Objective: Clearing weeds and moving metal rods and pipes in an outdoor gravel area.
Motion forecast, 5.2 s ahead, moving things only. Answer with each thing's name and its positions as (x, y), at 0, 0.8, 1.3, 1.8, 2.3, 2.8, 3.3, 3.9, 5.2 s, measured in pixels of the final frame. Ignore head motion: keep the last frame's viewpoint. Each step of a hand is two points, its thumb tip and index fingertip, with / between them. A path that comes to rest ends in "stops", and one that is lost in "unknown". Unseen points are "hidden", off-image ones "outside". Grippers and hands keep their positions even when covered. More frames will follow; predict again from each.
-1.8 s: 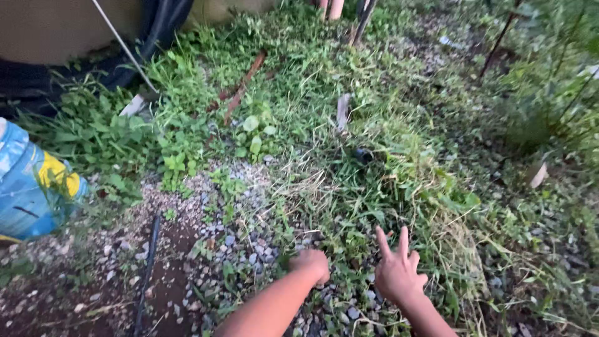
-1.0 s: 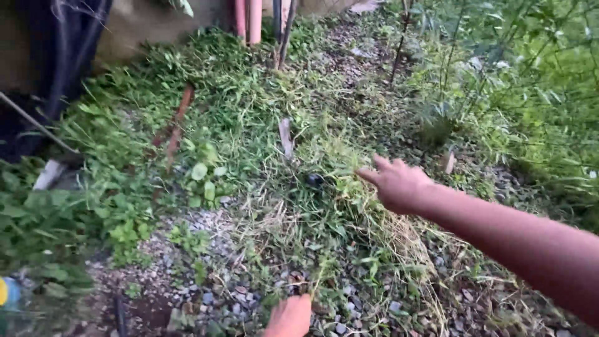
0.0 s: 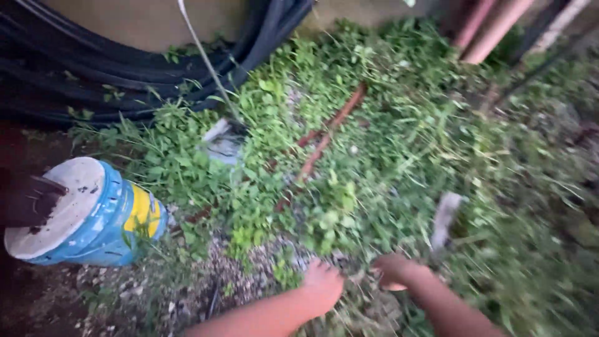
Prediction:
handful of broad-leaved weeds: (335, 217) (335, 217) (335, 217) (335, 217) (335, 217) (335, 217) (325, 231) (295, 240) hidden
left hand: (331, 295)/(333, 286) (259, 235)/(266, 216) (249, 220)/(242, 216) (210, 226)/(207, 241) (231, 210)/(224, 202) (243, 200)/(247, 189) (235, 205)/(236, 199) (265, 227)/(262, 230) (279, 239)/(287, 222)
right hand: (383, 285)/(372, 269) (269, 213)/(272, 209) (249, 223)/(242, 205) (255, 199)/(251, 184) (266, 192)/(269, 189) (308, 200)/(308, 188) (317, 205)/(327, 219) (313, 211)/(315, 231) (287, 230)/(285, 217)

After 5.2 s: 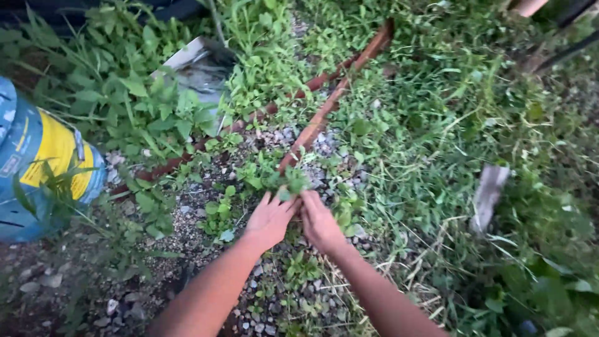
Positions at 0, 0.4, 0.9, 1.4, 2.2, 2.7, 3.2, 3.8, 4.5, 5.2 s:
left hand: (284, 220)/(296, 197) (269, 199)/(274, 186) (269, 242)/(268, 245) (304, 192)/(316, 181) (249, 189)/(256, 182) (241, 193)/(236, 191) (271, 265)/(268, 267) (275, 279)/(267, 294) (283, 310)/(281, 315) (542, 251)/(522, 252)
right hand: (304, 209)/(302, 190) (347, 207)/(359, 196) (344, 243)/(346, 247) (330, 208)/(329, 197) (389, 193)/(408, 190) (272, 275)/(301, 269) (326, 258)/(331, 268) (304, 283)/(321, 297) (345, 232)/(340, 248) outside

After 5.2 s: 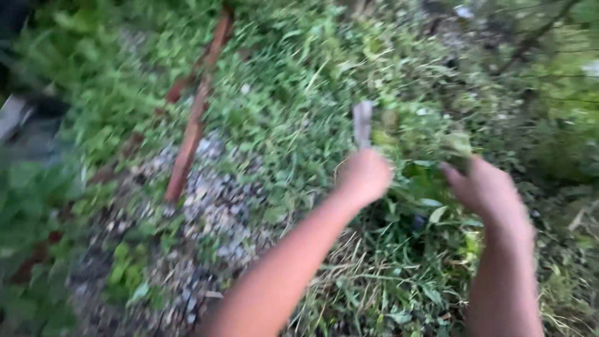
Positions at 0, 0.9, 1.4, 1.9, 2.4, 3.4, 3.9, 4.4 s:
left hand: (388, 165)/(380, 171) (266, 144)/(278, 121) (254, 138)/(242, 122) (245, 153)/(242, 154) (342, 128)/(339, 142) (198, 183)/(195, 179) (71, 260)/(75, 241) (70, 210)/(64, 202)
right hand: (441, 168)/(463, 162) (275, 176)/(277, 147) (291, 152)/(301, 146) (303, 171)/(306, 172) (418, 160)/(414, 168) (297, 147)/(302, 136) (86, 261)/(78, 254) (56, 224)/(41, 218)

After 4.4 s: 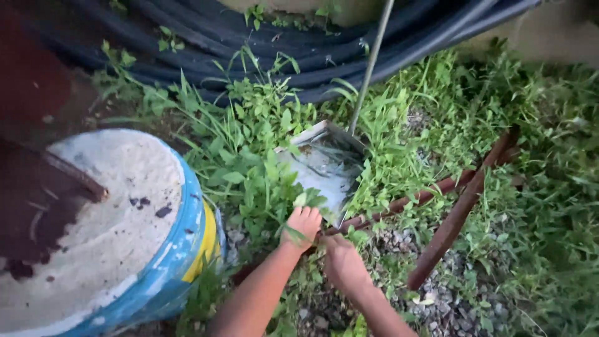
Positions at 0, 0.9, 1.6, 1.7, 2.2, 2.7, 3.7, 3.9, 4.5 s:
bundle of leafy weeds and grass: hidden hidden hidden hidden (238, 297) (218, 306) (311, 299) (338, 319) (357, 321)
left hand: (318, 224)/(317, 214) (270, 200)/(282, 177) (270, 216)/(270, 218) (274, 231)/(272, 234) (246, 264)/(231, 284) outside/(226, 316) (311, 321)/(300, 324) (335, 330)/(318, 327) outside/(331, 326)
right hand: (334, 249)/(325, 235) (332, 235)/(324, 228) (345, 242)/(339, 235) (347, 249)/(340, 244) (253, 334)/(237, 307) (287, 294)/(305, 280) (347, 320)/(367, 304) (374, 323)/(375, 322) (396, 319)/(397, 318)

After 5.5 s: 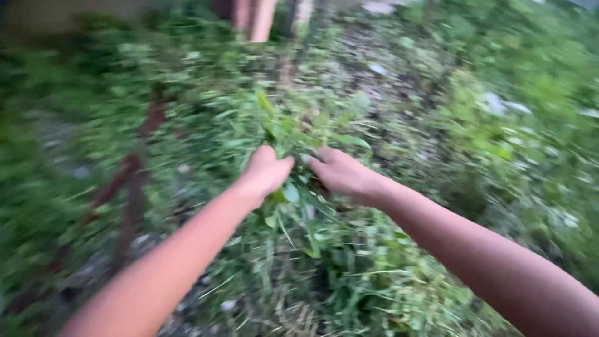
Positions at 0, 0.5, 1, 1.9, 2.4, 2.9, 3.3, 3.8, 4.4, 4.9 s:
dark red rusty metal bar: (101, 197) (101, 197) (101, 197) (101, 197) (101, 197) (101, 197) (101, 197) (97, 185) (117, 162) (117, 162)
bundle of leafy weeds and grass: (295, 164) (367, 211) hidden hidden hidden hidden hidden hidden hidden hidden
small tuft of grassy weeds: hidden hidden hidden (43, 212) (43, 212) (71, 193) (90, 196) (140, 175) (314, 152) hidden
left hand: (291, 160)/(283, 164) (347, 196)/(329, 183) (137, 181)/(128, 182) (55, 265)/(57, 262) (43, 223)/(48, 205) (46, 230)/(60, 209) (41, 224)/(51, 205) (98, 201)/(102, 204) (212, 183)/(211, 182) (189, 163)/(186, 164)
right hand: (306, 160)/(310, 175) (396, 208)/(397, 212) (221, 168)/(223, 170) (44, 264)/(54, 259) (60, 222)/(45, 203) (88, 226)/(92, 225) (111, 228)/(113, 226) (127, 163)/(159, 171) (311, 140)/(315, 155) (292, 159)/(298, 150)

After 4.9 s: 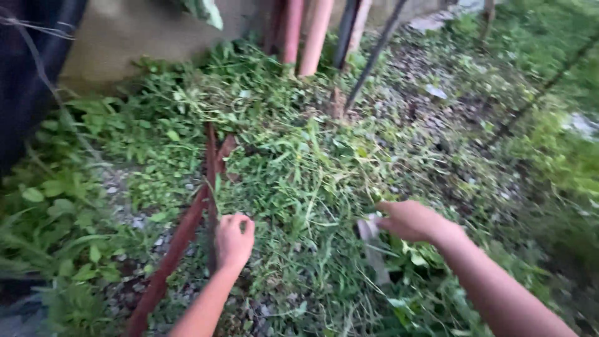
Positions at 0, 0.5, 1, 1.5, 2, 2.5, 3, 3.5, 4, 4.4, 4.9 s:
rusty orange-brown metal bar: (212, 213) (212, 213) (172, 212) (123, 238) (140, 289) hidden hidden hidden hidden hidden hidden
dark red rusty metal bar: (181, 242) (191, 214) (163, 233) (106, 260) hidden hidden hidden hidden hidden hidden hidden
large clump of weeds with dry stems: hidden (303, 152) (303, 152) (303, 152) (303, 152) (303, 152) (303, 152) (294, 154) (394, 195) (472, 274) (467, 264)
left hand: (253, 222)/(249, 223) (183, 245)/(168, 238) (154, 265)/(155, 262) (97, 289)/(82, 283) (184, 155)/(178, 159) (236, 88)/(236, 92) (261, 116)/(260, 108) (281, 165)/(271, 142) (381, 186)/(388, 188) (449, 235)/(457, 229) (340, 190)/(341, 188)
right hand: (377, 222)/(378, 207) (222, 256)/(225, 261) (173, 272)/(181, 258) (178, 288)/(179, 272) (285, 192)/(281, 177) (301, 133)/(302, 113) (273, 142)/(286, 119) (301, 185)/(307, 160) (403, 208)/(412, 186) (486, 311)/(514, 288) (368, 220)/(377, 193)

